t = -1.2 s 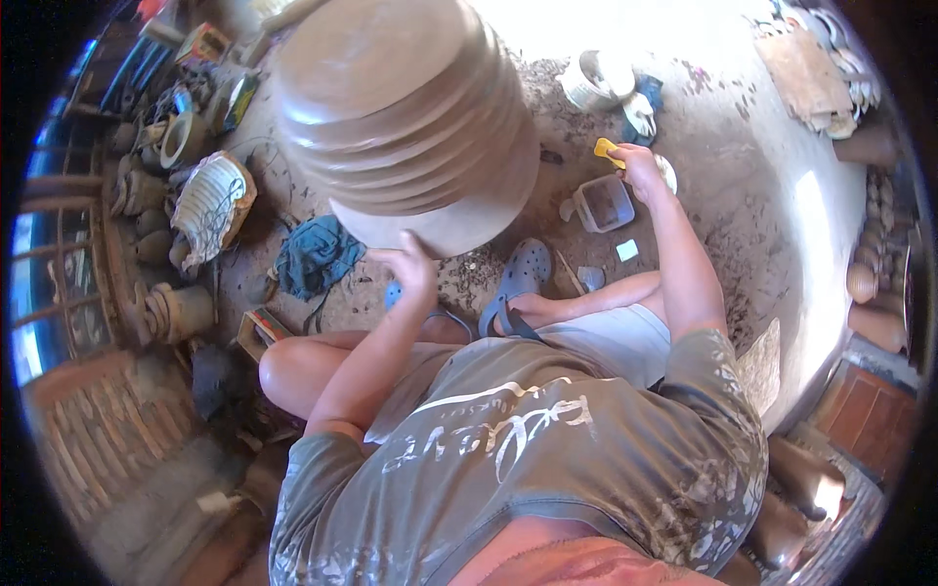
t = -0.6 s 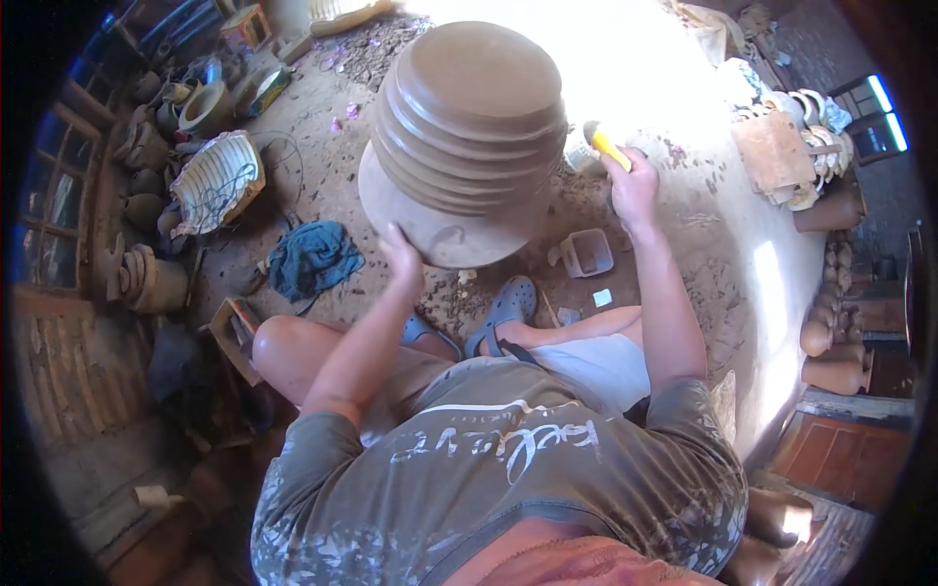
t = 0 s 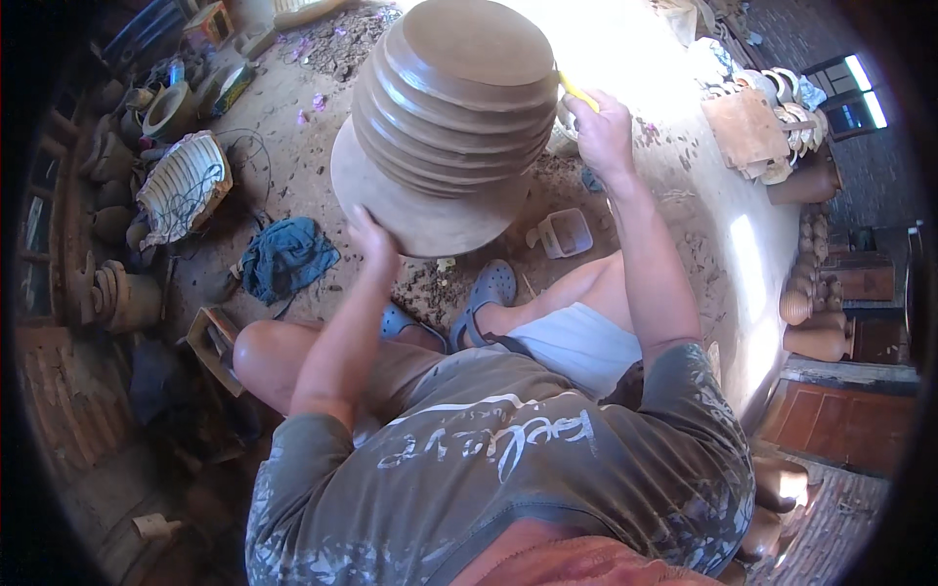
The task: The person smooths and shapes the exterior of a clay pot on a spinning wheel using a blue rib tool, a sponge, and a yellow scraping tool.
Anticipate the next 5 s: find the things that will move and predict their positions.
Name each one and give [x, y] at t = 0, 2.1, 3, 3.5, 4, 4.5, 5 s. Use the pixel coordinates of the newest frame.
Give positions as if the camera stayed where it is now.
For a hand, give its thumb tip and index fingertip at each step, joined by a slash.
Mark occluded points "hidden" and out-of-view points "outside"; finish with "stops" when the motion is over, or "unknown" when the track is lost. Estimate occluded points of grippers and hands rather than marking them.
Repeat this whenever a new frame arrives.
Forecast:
yellow scraping tool: [577, 92] [563, 115] [545, 116] [563, 112] [550, 119] [580, 118] [564, 117]
ribbed clay pot: [457, 97] [431, 108] [420, 107] [433, 120] [425, 119] stops
round pottery wheel: [432, 214] [410, 226] [407, 229] [414, 225] stops
left hand: [357, 203]/[361, 212] [445, 258]/[458, 269] [392, 250]/[407, 252] [415, 249]/[419, 255] [439, 260]/[451, 268] [397, 252]/[408, 259] [423, 255]/[430, 266]
right hand: [568, 98]/[561, 94] [552, 119]/[554, 102] [538, 125]/[543, 100] [554, 119]/[555, 104] [538, 127]/[540, 111] [573, 123]/[575, 104] [553, 122]/[552, 107]

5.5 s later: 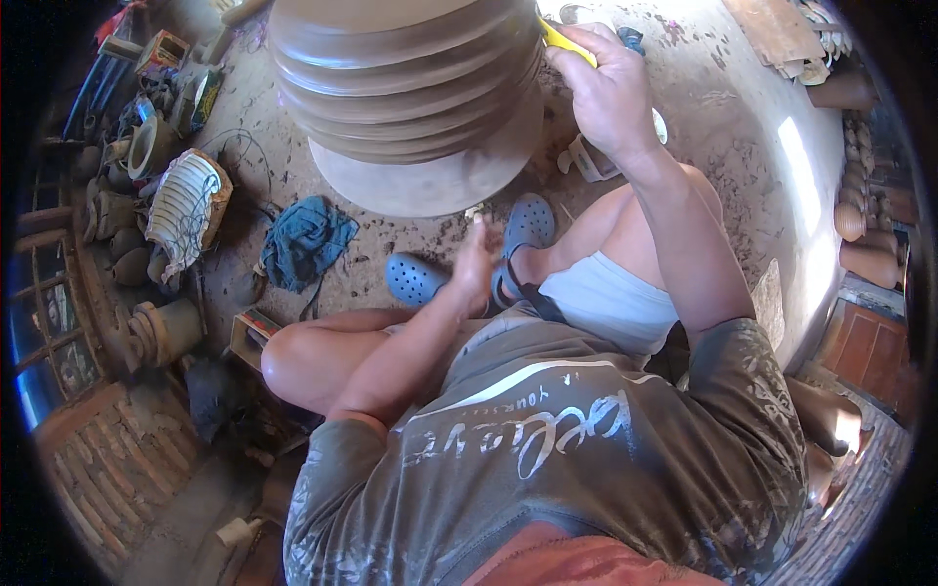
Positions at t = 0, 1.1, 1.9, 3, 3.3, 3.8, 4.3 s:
ribbed clay pot: [406, 70] [409, 68] [432, 66] [405, 57] [386, 60] [391, 64] [397, 65]
left hand: [444, 216]/[461, 216] [444, 207]/[464, 218] [383, 204]/[391, 197] [456, 209]/[472, 214] [338, 194]/[359, 182] [367, 193]/[379, 185] [348, 188]/[353, 194]

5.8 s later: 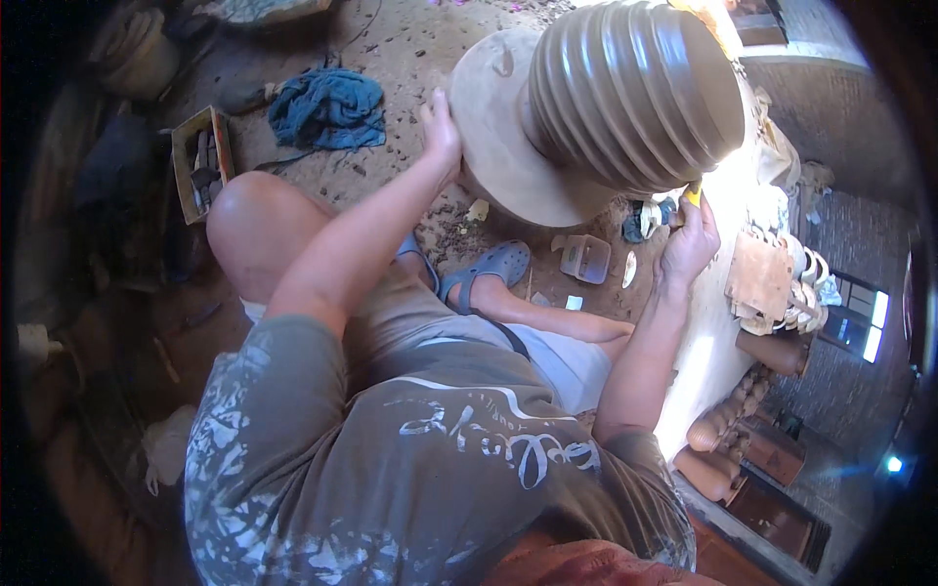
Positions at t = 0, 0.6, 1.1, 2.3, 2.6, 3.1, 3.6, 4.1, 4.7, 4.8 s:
yellow scraping tool: [693, 193] [685, 206] [673, 196] [659, 192] [668, 209] [674, 200] [666, 197] [661, 208] stops
ribbed clay pot: [633, 97] [630, 105] [607, 101] [569, 64] [564, 65] [565, 84] [566, 82] [566, 94] stops
round pottery wheel: [506, 146] [499, 139] [498, 152] [483, 148] [481, 155] [484, 157] [491, 159] stops
left hand: [448, 102]/[442, 116] [462, 139]/[446, 146] [467, 162]/[448, 163] [458, 136]/[465, 146] [475, 176]/[471, 187] [496, 202]/[479, 203] [493, 198]/[485, 207] [504, 221]/[502, 231] [483, 196]/[477, 210] [440, 114]/[459, 122]
right hand: [684, 200]/[690, 180] [674, 204]/[679, 191] [663, 194]/[672, 179] [654, 190]/[673, 177] [663, 206]/[674, 197] [668, 200]/[674, 181] [658, 194]/[663, 182] stops

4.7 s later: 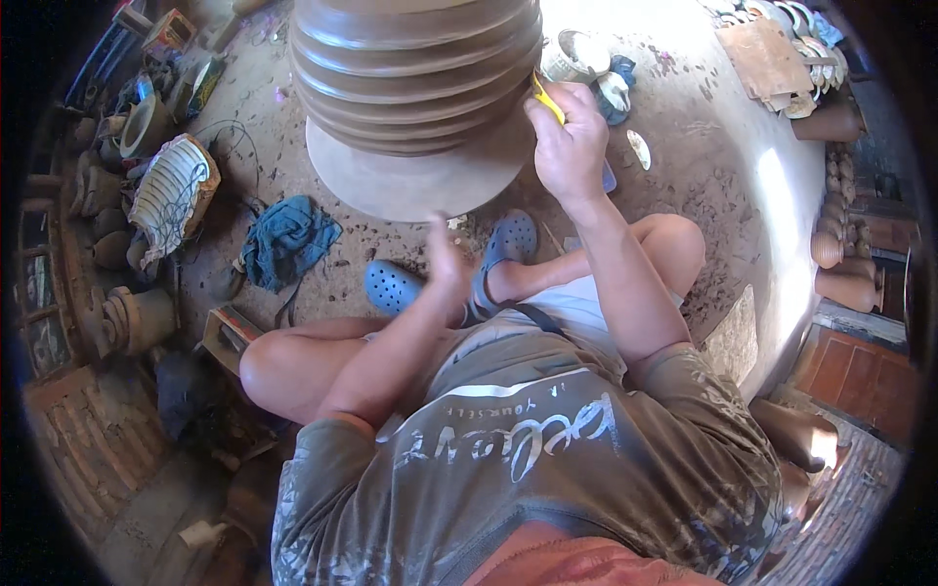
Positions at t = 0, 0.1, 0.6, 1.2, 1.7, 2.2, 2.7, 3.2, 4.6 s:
yellow scraping tool: [547, 98] [552, 100] [557, 111] [537, 101] [534, 118] [522, 122] [541, 101] [549, 116] [549, 125]
ribbed clay pot: [415, 67] [416, 68] [420, 76] [386, 67] [384, 72] [384, 60] [379, 70] [402, 76] [435, 72]
round pottery wheel: [419, 177] [420, 177] [418, 181] [405, 181] [401, 183] [390, 182] [407, 186] [412, 184] [420, 173]
left hand: [431, 214]/[447, 219] [340, 190]/[367, 173] [329, 189]/[356, 180] [333, 198]/[354, 180] [351, 197]/[363, 191] [338, 193]/[355, 185] [336, 193]/[344, 183] [330, 189]/[344, 187] [397, 197]/[419, 194]
right hand: [536, 102]/[536, 78] [538, 104]/[539, 82] [543, 115]/[545, 94] [526, 105]/[528, 77] [523, 120]/[529, 95] [518, 126]/[522, 98] [528, 106]/[525, 86] [536, 121]/[534, 97] [536, 131]/[534, 110]

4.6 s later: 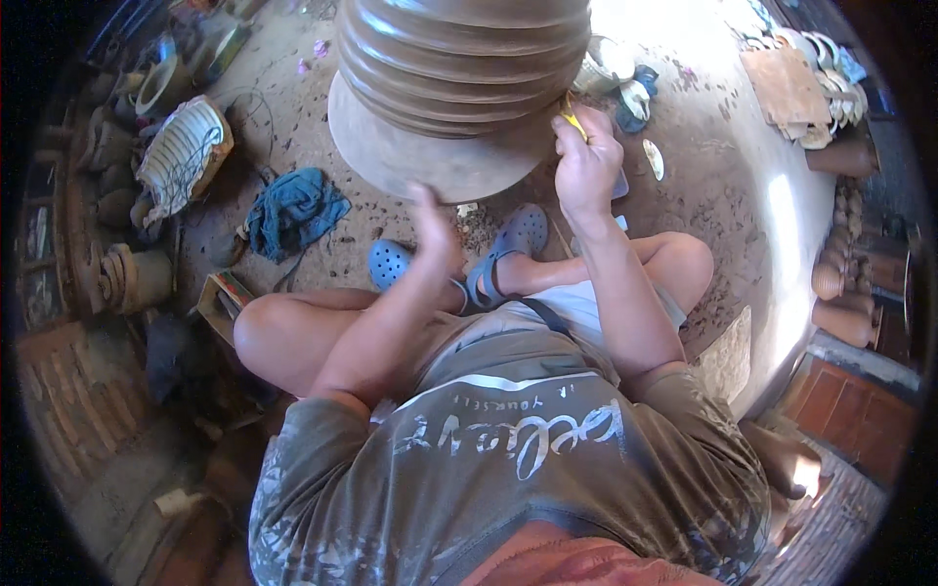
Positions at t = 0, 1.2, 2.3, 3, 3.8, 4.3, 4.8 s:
yellow scraping tool: [573, 120] [532, 153] [553, 69] [558, 83] [560, 98] [557, 105] [551, 99]
ribbed clay pot: [463, 59] [349, 31] [347, 39] [369, 37] [397, 49] [397, 39] [387, 38]
round pottery wheel: [437, 157] [433, 135] [421, 153] [427, 168] [433, 167] [424, 174] [422, 171]
left hand: [412, 178]/[433, 177] [384, 181]/[356, 187] [318, 122]/[329, 122] [319, 155]/[332, 154] [490, 202]/[500, 210] [452, 200]/[465, 207] [450, 198]/[458, 201]
right hand: [560, 124]/[560, 104] [537, 150]/[533, 149] [547, 79]/[545, 56] [552, 90]/[551, 67] [553, 105]/[551, 82] [548, 112]/[550, 89] [543, 107]/[545, 82]

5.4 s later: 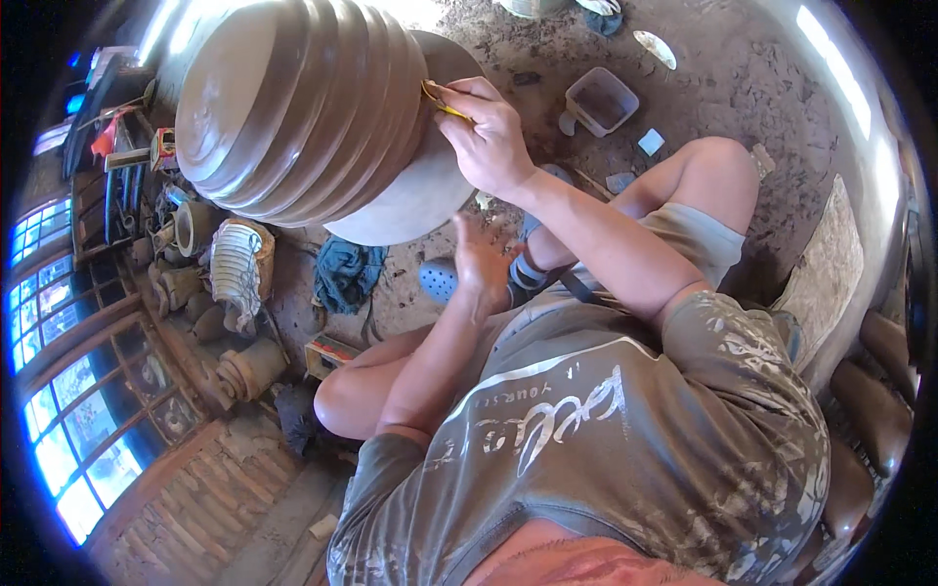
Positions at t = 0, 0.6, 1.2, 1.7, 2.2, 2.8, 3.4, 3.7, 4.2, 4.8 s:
yellow scraping tool: [444, 104] [428, 104] [436, 101] [428, 110] [448, 111] [466, 108] [424, 155] [470, 151] [507, 95] [432, 34]
ribbed clay pot: [302, 111] [290, 123] [291, 122] [292, 118] [311, 123] [371, 62] [347, 40] [343, 48] [354, 54] [335, 79]
round pottery wheel: [418, 186] [414, 182] [411, 189] [408, 189] [414, 197] [409, 175] [401, 162] [396, 170] [411, 169] [420, 170]
left hand: [437, 220]/[466, 212] [415, 227]/[451, 216] [371, 240]/[400, 212] [417, 228]/[448, 216] [434, 214]/[465, 203] [363, 213]/[347, 220] [355, 196]/[368, 199] [382, 207]/[388, 217] [346, 198]/[339, 206] [358, 213]/[366, 214]
right hand: [442, 117]/[432, 90] [427, 117]/[414, 90] [434, 115]/[424, 85] [424, 128]/[417, 98] [442, 128]/[432, 102] [455, 102]/[448, 88] [412, 158]/[407, 143] [472, 159]/[459, 136] [508, 100]/[499, 79] [420, 45]/[422, 28]

